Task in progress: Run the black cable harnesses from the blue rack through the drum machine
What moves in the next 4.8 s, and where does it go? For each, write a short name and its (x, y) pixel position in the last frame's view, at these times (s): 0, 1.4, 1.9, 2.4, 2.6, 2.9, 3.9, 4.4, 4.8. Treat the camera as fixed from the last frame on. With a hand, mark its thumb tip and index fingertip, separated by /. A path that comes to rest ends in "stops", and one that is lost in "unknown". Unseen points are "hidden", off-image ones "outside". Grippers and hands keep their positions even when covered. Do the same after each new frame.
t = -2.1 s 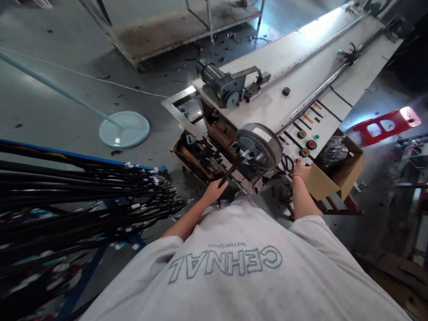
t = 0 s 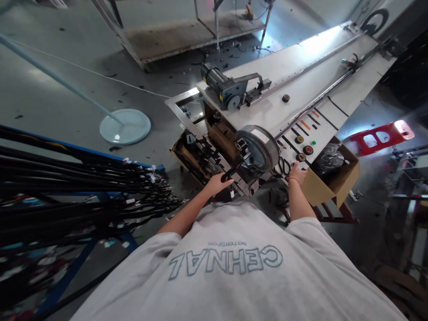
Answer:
black cable harness: (288, 127) (290, 126) (293, 122) (293, 122) (295, 118) (295, 116) (298, 116) stops
left hand: (233, 180)/(227, 183) (230, 171)/(230, 175) unknown
right hand: (297, 162)/(302, 170) (296, 162)/(302, 170) (296, 163)/(301, 171) (296, 163)/(302, 171) (296, 162)/(302, 171) (296, 161)/(302, 170) (295, 162)/(301, 170) (287, 149)/(289, 151) unknown

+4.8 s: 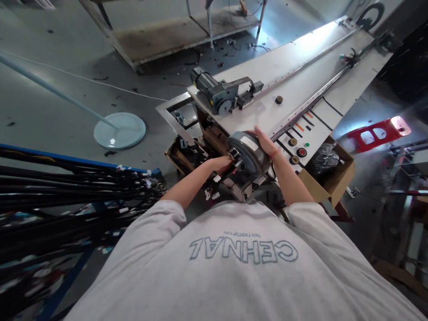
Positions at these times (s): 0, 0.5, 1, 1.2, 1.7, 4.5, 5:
black cable harness: (294, 117) (295, 116) (295, 114) (293, 117) (292, 112) (214, 186) (171, 221)
black scissors: (276, 172) (275, 177) (247, 190) (275, 171) (276, 163) (276, 163) hidden

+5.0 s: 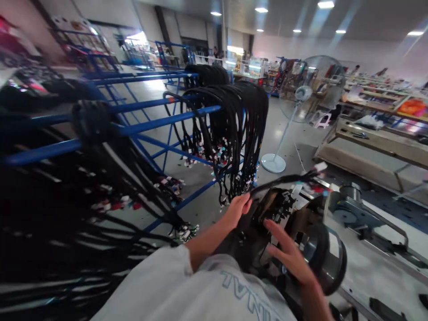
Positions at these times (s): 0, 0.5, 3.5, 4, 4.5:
black cable harness: (250, 195) (210, 154) (172, 143) (171, 134) (234, 107)
black cable harness: hidden (117, 133) (138, 141) (154, 134) (227, 103)
left hand: (253, 191)/(247, 209) (148, 156)/(151, 154) (160, 166)/(153, 159) (198, 165)/(203, 175) (202, 193)/(205, 189)
right hand: (273, 247)/(270, 229) (206, 160)/(211, 161) (180, 156)/(177, 158) (178, 145)/(181, 151) (233, 117)/(236, 120)

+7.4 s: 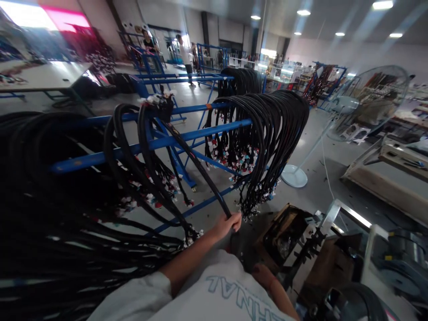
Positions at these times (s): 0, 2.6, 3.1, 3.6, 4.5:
black cable harness: (224, 207) (270, 256) (290, 258) (303, 277) (319, 291)
left hand: (245, 213)/(236, 227) (264, 248)/(255, 241) (292, 256)/(278, 251) (306, 276)/(294, 276) (330, 295)/(318, 294)
right hand: (254, 275)/(256, 276) (317, 273)/(304, 274) outside/(347, 300) (329, 307)/(335, 312) (317, 310)/(323, 313)

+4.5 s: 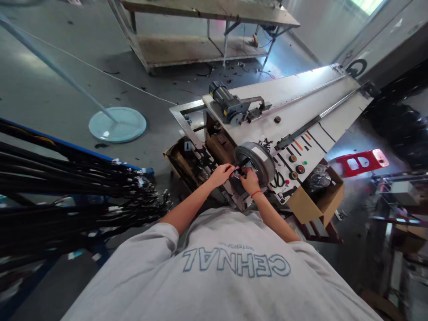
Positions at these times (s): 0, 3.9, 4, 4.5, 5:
black cable harness: (233, 170) (195, 191) (194, 192) (202, 192) (209, 191)
left hand: (236, 167)/(234, 174) (215, 193)/(212, 193) (215, 195)/(210, 198) unknown
right hand: (239, 175)/(241, 172) (292, 166)/(294, 167) (291, 166)/(295, 167) (291, 166)/(296, 166) (280, 183)/(292, 190)

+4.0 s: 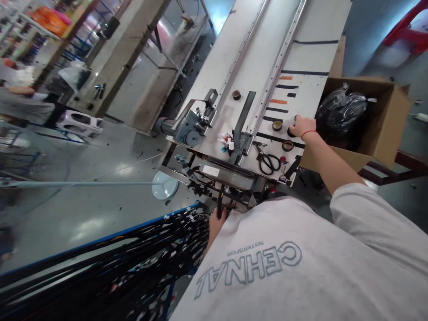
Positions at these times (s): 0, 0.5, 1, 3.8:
black cable harness: (220, 207) (225, 203) (230, 200) (232, 204)
right hand: (289, 125)/(296, 121) (289, 126)/(297, 119) (286, 154)/(308, 151) (291, 147)/(310, 145)

